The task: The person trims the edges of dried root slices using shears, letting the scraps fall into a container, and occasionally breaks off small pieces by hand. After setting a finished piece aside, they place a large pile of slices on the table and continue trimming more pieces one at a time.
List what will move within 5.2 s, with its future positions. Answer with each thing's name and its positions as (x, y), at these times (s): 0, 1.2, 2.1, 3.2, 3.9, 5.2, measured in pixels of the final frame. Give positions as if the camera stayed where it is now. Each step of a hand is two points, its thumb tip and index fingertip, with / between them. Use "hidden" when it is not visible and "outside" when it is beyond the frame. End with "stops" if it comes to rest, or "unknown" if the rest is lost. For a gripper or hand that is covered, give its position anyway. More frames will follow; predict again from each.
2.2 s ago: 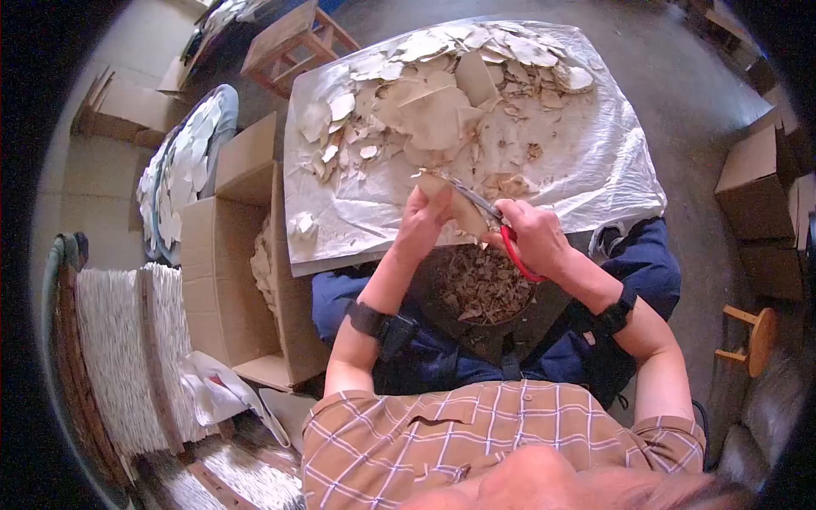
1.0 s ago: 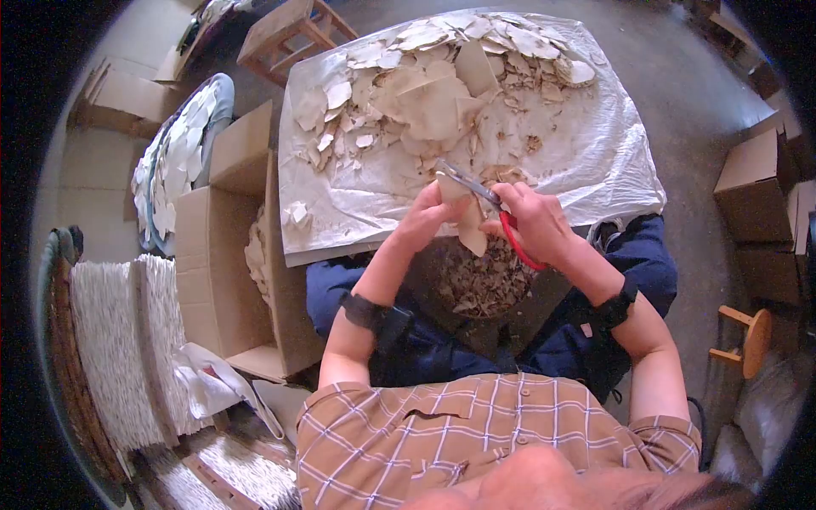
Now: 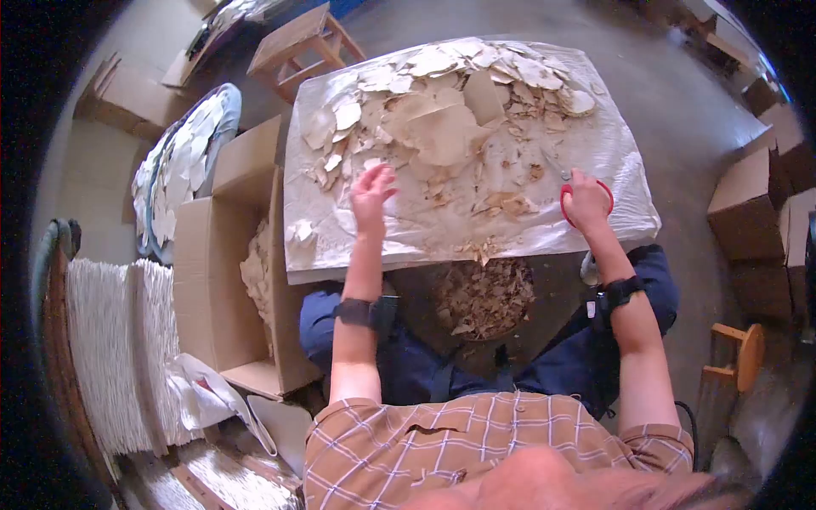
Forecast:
left hand: (385, 170)/(385, 164) (499, 198)/(494, 187) (478, 189)/(491, 191) (481, 198)/(490, 200) (484, 201)/(488, 207) (482, 202)/(486, 209)
right hand: (570, 191)/(576, 176) (516, 188)/(505, 189) (508, 194)/(494, 198) (502, 198)/(493, 202) (501, 203)/(496, 207) (503, 195)/(498, 198)

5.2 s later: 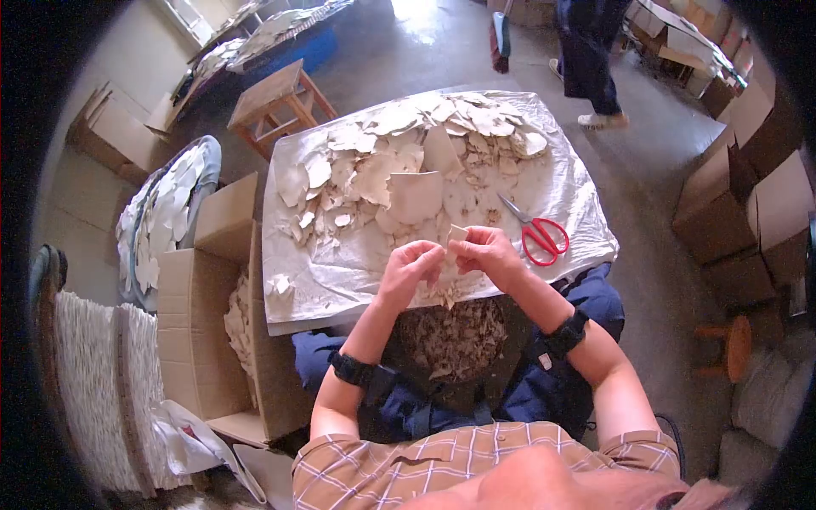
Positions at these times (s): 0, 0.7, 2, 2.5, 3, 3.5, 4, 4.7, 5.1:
small dried root piece: (455, 240) (451, 241) (435, 258) (435, 262) (336, 262) hidden hidden hidden hidden
large root slice with a straight edge: (416, 196) (416, 196) (416, 196) (416, 196) (416, 196) (416, 196) (446, 225) (428, 259) (426, 259)
left hand: (438, 249)/(443, 255) (409, 239)/(423, 229) (424, 255)/(432, 256) (420, 258)/(426, 259) (324, 265)/(329, 262) (372, 205)/(362, 199) (424, 246)/(432, 241) (407, 245)/(409, 243) (403, 244)/(404, 242)
right hand: (455, 240)/(453, 244) (462, 235)/(455, 234) (455, 256)/(447, 254) (445, 261)/(446, 267) (437, 270)/(432, 268) (453, 268)/(448, 268) (473, 222)/(461, 226) (465, 225)/(453, 229) (462, 243)/(457, 245)

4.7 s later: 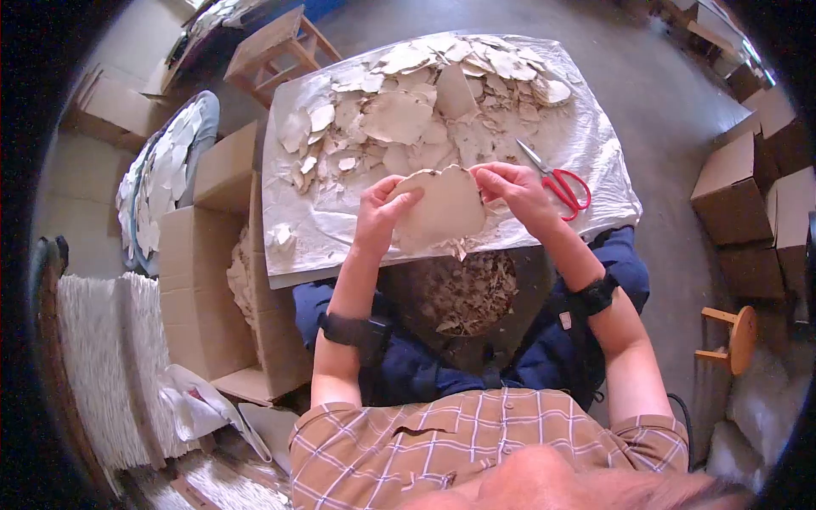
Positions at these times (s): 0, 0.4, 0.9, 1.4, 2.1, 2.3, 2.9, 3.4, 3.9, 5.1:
large root slice with a straight edge: (440, 207) (438, 206) (455, 207) (448, 203) (443, 182) (424, 191) (448, 233) (445, 229) (435, 217) (432, 194)
left hand: (418, 191)/(420, 188) (413, 190)/(415, 187) (427, 192)/(429, 191) (416, 191)/(420, 186) (400, 193)/(413, 176) (414, 190)/(415, 175) (441, 230)/(450, 214) (433, 224)/(441, 208) (415, 202)/(417, 193) (437, 203)/(431, 181)
right hand: (484, 170)/(469, 175) (480, 190)/(474, 192) (496, 172)/(491, 177) (552, 146)/(543, 150) (488, 169)/(483, 174) (470, 185)/(466, 190) (478, 184)/(479, 182) (469, 194)/(468, 199) (481, 175)/(476, 185) (473, 185)/(476, 189)

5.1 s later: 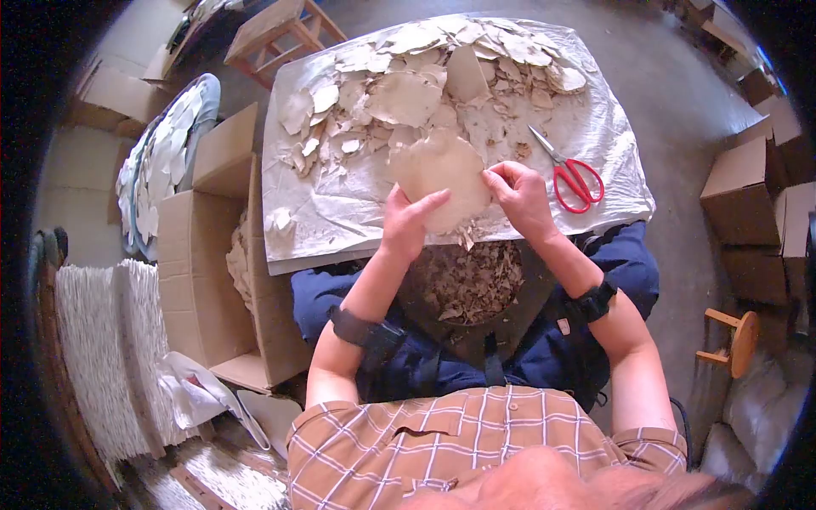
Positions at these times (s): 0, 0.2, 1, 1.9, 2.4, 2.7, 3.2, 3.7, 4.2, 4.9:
large root slice with a straight edge: (440, 180) (446, 184) (437, 185) (397, 159) (393, 201) (371, 193) hidden hidden hidden hidden
oval dried root slice: (405, 97) (405, 97) (405, 97) (405, 97) (405, 97) (405, 97) (405, 97) (407, 106) (448, 199) (457, 224)
left hand: (446, 190)/(440, 166) (455, 198)/(445, 176) (436, 195)/(434, 170) (410, 184)/(403, 166) (403, 200)/(396, 193) (370, 198)/(369, 185) (333, 150)/(334, 146) (370, 114)/(366, 116) (429, 162)/(428, 155) (466, 208)/(466, 203)
right hand: (485, 173)/(487, 176) (486, 178)/(492, 174) (484, 176)/(484, 175) (532, 135)/(528, 143) (494, 160)/(492, 166) (491, 167)/(486, 165) (493, 169)/(488, 166) (508, 165)/(501, 162) (488, 165)/(484, 164) (479, 179)/(473, 186)

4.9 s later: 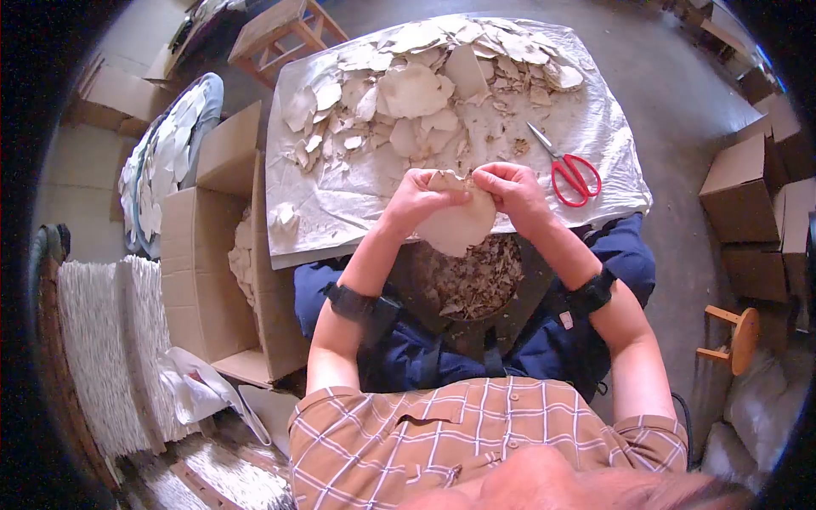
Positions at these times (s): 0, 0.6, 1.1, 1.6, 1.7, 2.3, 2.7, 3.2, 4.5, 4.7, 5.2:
oval dried root slice: (456, 214) (437, 210) (439, 218) (458, 234) (460, 232) (436, 196) (440, 198) (452, 207) (450, 203) (455, 202) (456, 215)
left hand: (464, 199)/(465, 194) (431, 183)/(432, 178) (442, 197)/(440, 190) (462, 206)/(459, 209) (459, 199)/(458, 202) (407, 164)/(412, 167) (421, 170)/(421, 172) (437, 183)/(433, 180) (433, 180)/(431, 177) (441, 180)/(438, 175) (459, 204)/(447, 204)
right hand: (477, 171)/(471, 178) (484, 162)/(481, 154) (468, 190)/(463, 185) (478, 164)/(476, 165) (492, 144)/(488, 154) (473, 174)/(467, 186) (479, 187)/(479, 184) (491, 185)/(491, 187) (488, 184)/(486, 180) (489, 180)/(496, 182) (469, 204)/(474, 201)

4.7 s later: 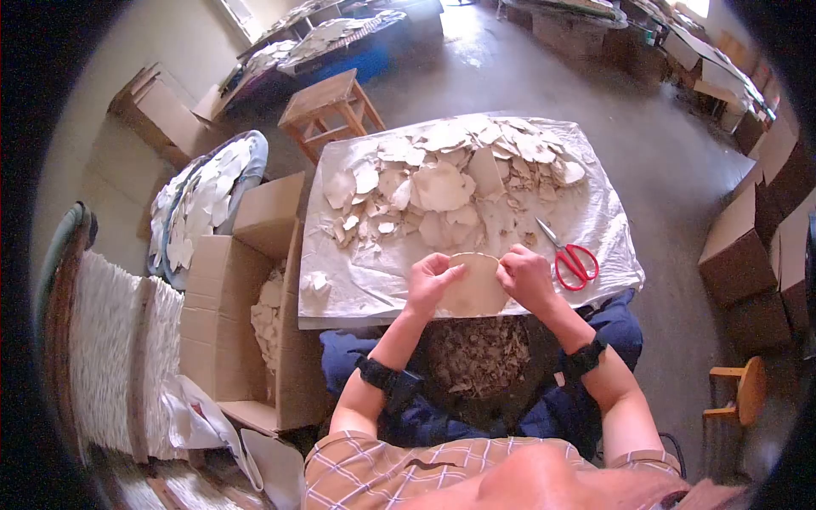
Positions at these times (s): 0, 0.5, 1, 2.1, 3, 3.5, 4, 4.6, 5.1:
oval dried root slice: (472, 284) (472, 295) (480, 293) (460, 251) (443, 248) (357, 258) hidden hidden hidden
round dried root slice: (442, 186) (442, 186) (442, 186) (442, 186) (442, 186) (442, 186) (442, 186) (442, 188) (463, 230)
left hand: (461, 265)/(459, 262) (475, 286)/(465, 287) (478, 291)/(467, 293) (437, 248)/(439, 250) (434, 249)/(429, 237) (339, 270)/(342, 265) (384, 220)/(383, 215) (435, 198)/(423, 194) (449, 247)/(449, 237)
right hand: (500, 267)/(506, 269) (483, 286)/(487, 284) (486, 288)/(491, 288) (489, 253)/(477, 260) (491, 263)/(485, 265) (489, 259)/(484, 261) (505, 267)/(499, 268) (507, 270)/(502, 271) (494, 249)/(485, 256)

